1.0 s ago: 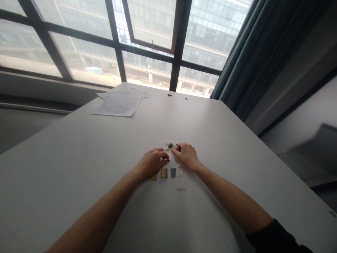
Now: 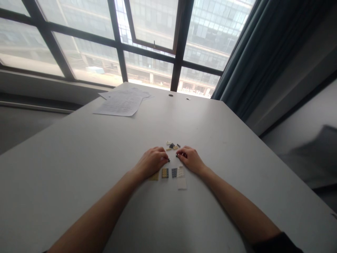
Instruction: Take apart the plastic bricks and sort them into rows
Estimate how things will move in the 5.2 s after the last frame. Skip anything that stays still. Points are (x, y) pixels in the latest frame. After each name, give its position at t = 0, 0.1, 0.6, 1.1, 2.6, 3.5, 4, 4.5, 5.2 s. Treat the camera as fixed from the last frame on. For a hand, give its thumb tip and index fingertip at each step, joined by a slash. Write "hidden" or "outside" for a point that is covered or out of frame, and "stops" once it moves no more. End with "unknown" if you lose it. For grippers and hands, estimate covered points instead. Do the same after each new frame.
small black brick: (177, 155) (177, 155) (175, 160) (173, 163) stops
thin tan brick: (168, 150) (168, 150) (168, 150) (168, 150) (168, 150) (168, 149) (165, 156) (164, 157) (163, 154)
small tan brick pair: (175, 148) (175, 148) (175, 148) (175, 148) (175, 148) (176, 148) (176, 155) stops
left hand: (167, 159)/(168, 161) (167, 160)/(168, 161) (168, 162)/(169, 163) (170, 162)/(169, 164) (170, 163)/(169, 165) (165, 156)/(170, 150) (162, 155)/(163, 157) stops
right hand: (179, 155)/(176, 155) (179, 155)/(177, 154) (178, 161)/(176, 161) (175, 160)/(173, 161) (174, 161)/(172, 162) (179, 153)/(175, 148) (177, 155)/(178, 155) (180, 155)/(178, 154) (178, 156)/(177, 152)

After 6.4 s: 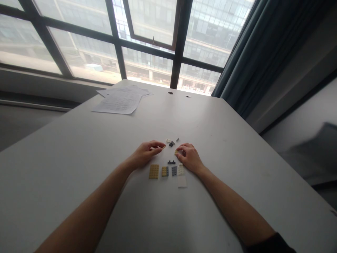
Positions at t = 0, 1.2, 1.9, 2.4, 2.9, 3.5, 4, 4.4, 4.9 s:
thin tan brick: (163, 148) (160, 150) (144, 148) (141, 156) (146, 164) (142, 166) (142, 166) (143, 166) (144, 167)
small tan brick pair: (176, 153) (176, 152) (168, 154) (142, 169) (142, 169) (141, 169) (142, 169) stops
left hand: (164, 149)/(165, 147) (157, 151)/(162, 150) (142, 149)/(145, 146) (139, 157)/(142, 153) (145, 166)/(149, 164) (137, 170)/(141, 166) (138, 173)/(142, 163) (142, 170)/(143, 165) (143, 171)/(145, 167)
right hand: (177, 154)/(176, 151) (177, 154)/(176, 151) (169, 157)/(168, 154) (146, 166)/(146, 159) (181, 158)/(180, 154) (184, 155)/(182, 152) stops

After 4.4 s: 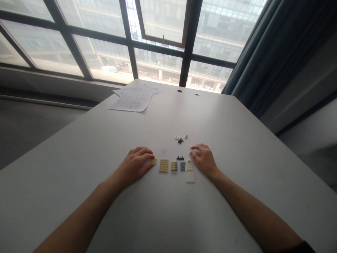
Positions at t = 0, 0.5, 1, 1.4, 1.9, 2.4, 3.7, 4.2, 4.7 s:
small gray brick: (180, 143) (180, 143) (180, 143) (180, 143) (185, 141) (176, 152) hidden hidden hidden
small gray brick: (186, 137) (186, 137) (186, 137) (186, 137) (186, 137) hidden (192, 141) (175, 149) (176, 150)
left hand: (153, 163)/(154, 159) (154, 164)/(156, 161) (153, 164)/(153, 161) (154, 164)/(154, 158) (154, 163)/(154, 158) (161, 157)/(163, 153) (169, 156)/(176, 155) stops
right hand: (192, 153)/(191, 150) (192, 152)/(191, 150) (193, 152)/(191, 149) (188, 145)/(187, 141) (188, 142)/(185, 142) (180, 147)/(175, 148) (194, 143)/(193, 142) (179, 148)/(174, 150) (179, 151)/(176, 151)

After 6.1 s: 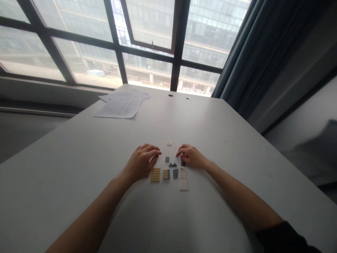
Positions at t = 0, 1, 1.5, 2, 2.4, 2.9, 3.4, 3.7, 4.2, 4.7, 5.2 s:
black square brick: (183, 164) (183, 164) (183, 164) (183, 164) (183, 163) (203, 163) (224, 162) (224, 161) (223, 157) (226, 151) (225, 152)
small cream brick pieces: (169, 143) (184, 155) (184, 155) (213, 151) (217, 151) stops
small white brick: (182, 168) (182, 168) (182, 168) (182, 168) (182, 168) (193, 167) (203, 167) (209, 166) hidden hidden hidden
left hand: (157, 156)/(162, 155) (151, 153)/(155, 151) (141, 161)/(143, 156) (144, 163)/(146, 159) (168, 176)/(173, 169) (194, 173)/(190, 165) (218, 170)/(218, 161) (203, 164)/(205, 164) (220, 164)/(218, 164) (225, 161)/(223, 161) (197, 154)/(196, 152)
right hand: (184, 156)/(177, 158) (190, 156)/(183, 152) (200, 166)/(194, 161) (214, 156)/(209, 151) (192, 167)/(184, 161) (209, 167)/(201, 161) (232, 163)/(226, 156) (225, 164)/(221, 161) (225, 153)/(222, 154) (224, 152)/(222, 151) (218, 161)/(215, 156)

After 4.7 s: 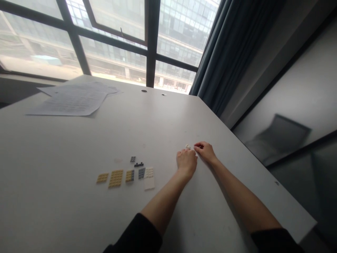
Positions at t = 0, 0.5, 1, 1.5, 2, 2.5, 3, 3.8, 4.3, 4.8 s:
large group of tan bricks: (115, 179) (115, 179) (115, 179) (115, 179) (115, 179) (115, 179) (115, 179) (115, 180) (127, 180) (165, 168)
group of tan and gray bricks: (130, 176) (130, 176) (130, 176) (130, 176) (130, 176) (130, 176) (130, 176) (130, 177) (163, 171) (184, 160)
group of gray bricks: (142, 174) (142, 174) (143, 174) (153, 169) (193, 161) stops
group of white studded bricks: (149, 172) (149, 172) (150, 172) (160, 168) (198, 160) (199, 162) stops
group of smooth white tiles: (150, 183) (150, 183) (150, 183) (150, 183) (150, 183) (150, 184) (192, 176) stops
left hand: (196, 156)/(194, 156) (164, 152)/(164, 150) (135, 184)/(141, 177) (118, 177)/(123, 173) (118, 177)/(123, 174) (115, 175)/(119, 172) (103, 171)/(107, 165) (107, 221)/(117, 180) (123, 225)/(130, 182) (171, 197)/(166, 166)
right hand: (195, 148)/(194, 147) (187, 157)/(185, 151) (140, 197)/(144, 174) (146, 193)/(151, 174) (193, 173)/(192, 164) (152, 211)/(153, 183) (189, 194)/(187, 178) (119, 210)/(127, 178) (161, 194)/(161, 173) (183, 174)/(182, 162)

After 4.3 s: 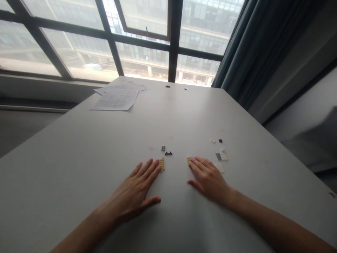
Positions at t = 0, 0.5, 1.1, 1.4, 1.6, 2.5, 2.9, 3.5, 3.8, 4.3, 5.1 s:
large group of tan bricks: (161, 164) (191, 158) (207, 150) stops
group of tan and gray bricks: (190, 161) (209, 153) (215, 147) (215, 148) (215, 148) (215, 148) (215, 148) (215, 148) (215, 148) (215, 148) hidden
small black brick: (167, 154) (167, 154) (167, 154) (167, 154) (167, 154) hidden hidden (208, 160) stops
small black brick: (171, 153) (171, 153) (171, 153) (171, 153) (171, 153) hidden hidden (211, 159) stops
left hand: (158, 199)/(162, 166) (198, 185)/(192, 157) (215, 170)/(208, 148) (209, 168)/(201, 147) (206, 167)/(199, 148) (163, 168)/(166, 150) (191, 179)/(193, 158) (195, 171)/(194, 151) (107, 139)/(114, 124) (149, 224)/(162, 177) (143, 189)/(149, 165)
right hand: (188, 180)/(187, 162) (208, 166)/(207, 154) (214, 157)/(213, 148) (211, 163)/(209, 156) (210, 160)/(209, 153) (158, 175)/(165, 155) (199, 183)/(199, 165) (214, 172)/(212, 159) (250, 151)/(248, 139) (186, 219)/(172, 178) (210, 158)/(204, 140)

